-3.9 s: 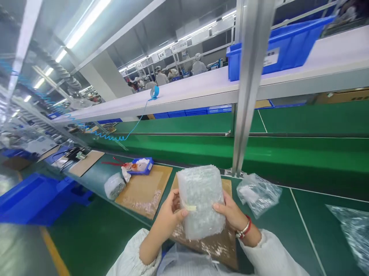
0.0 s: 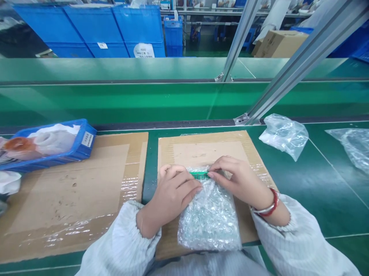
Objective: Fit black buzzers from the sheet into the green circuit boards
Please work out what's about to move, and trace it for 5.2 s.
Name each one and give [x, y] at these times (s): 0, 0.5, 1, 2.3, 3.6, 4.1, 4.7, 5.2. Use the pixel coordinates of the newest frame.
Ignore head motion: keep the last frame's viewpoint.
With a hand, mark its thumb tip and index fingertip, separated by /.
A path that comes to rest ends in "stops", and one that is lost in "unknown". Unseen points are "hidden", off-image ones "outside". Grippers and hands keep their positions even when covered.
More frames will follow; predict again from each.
bubble-wrapped pack of green circuit boards: [209, 210] [209, 212] [210, 212] [202, 219] [188, 188] [198, 190] [208, 182] [206, 185]
left hand: [199, 187]/[201, 186] [202, 193]/[201, 188] [214, 228]/[203, 193] [202, 241]/[212, 257] [173, 177]/[169, 167] [173, 182]/[159, 166] [177, 191]/[167, 162] [181, 214]/[164, 181]
right hand: [209, 174]/[209, 175] [210, 176]/[207, 175] [213, 201]/[214, 184] [228, 221]/[228, 240] [186, 214]/[190, 178] [212, 202]/[205, 171] [239, 165]/[227, 163] [237, 169]/[203, 165]

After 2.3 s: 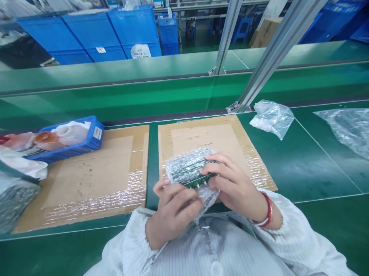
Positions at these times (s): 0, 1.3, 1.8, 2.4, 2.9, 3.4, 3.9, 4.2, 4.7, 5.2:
bubble-wrapped pack of green circuit boards: [193, 180] [183, 164] [190, 161] [199, 156] [197, 158] [199, 151] [200, 154] [199, 156] [199, 157] [202, 153]
left hand: [193, 195]/[201, 205] [171, 157]/[168, 150] [171, 159]/[159, 147] [174, 164]/[165, 144] [176, 176]/[161, 151] [203, 155]/[202, 152] [204, 152]/[203, 151] [207, 156]/[205, 153] [207, 162]/[204, 154] [203, 171]/[205, 160]
right hand: [213, 180]/[212, 192] [182, 182]/[184, 154] [201, 169]/[196, 147] [225, 141]/[214, 140] [221, 143]/[195, 143] [222, 144]/[205, 143] [222, 145]/[204, 144] [223, 146]/[200, 146] [222, 148]/[203, 146] [228, 150]/[215, 147]

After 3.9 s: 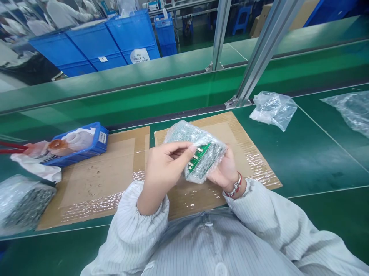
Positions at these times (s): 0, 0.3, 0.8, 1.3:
left hand: [197, 149]/[196, 147] [200, 152]/[198, 150] [200, 158]/[197, 151] [196, 166]/[198, 156]
right hand: [218, 141]/[200, 140] [219, 142]/[196, 143] [218, 143]/[198, 143] [223, 145]/[211, 143]

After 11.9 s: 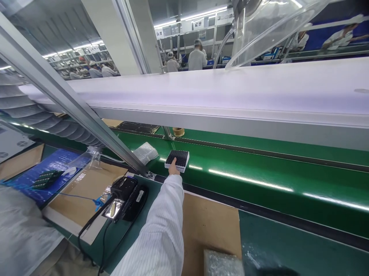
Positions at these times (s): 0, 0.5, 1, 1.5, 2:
sheet of black buzzers: [178, 159] [181, 161] [197, 180] [242, 242] [284, 271]
left hand: [173, 158]/[175, 159] [176, 161]/[179, 161] [191, 180]/[193, 177] [229, 241]/[222, 222] unknown

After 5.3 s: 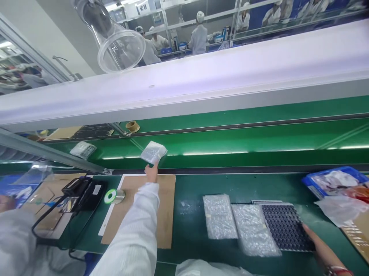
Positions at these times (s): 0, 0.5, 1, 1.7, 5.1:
sheet of black buzzers: hidden hidden [288, 227] [284, 222] [316, 224]
bubble-wrapped pack of green circuit boards: [153, 153] [160, 156] [166, 159] [193, 212] hidden

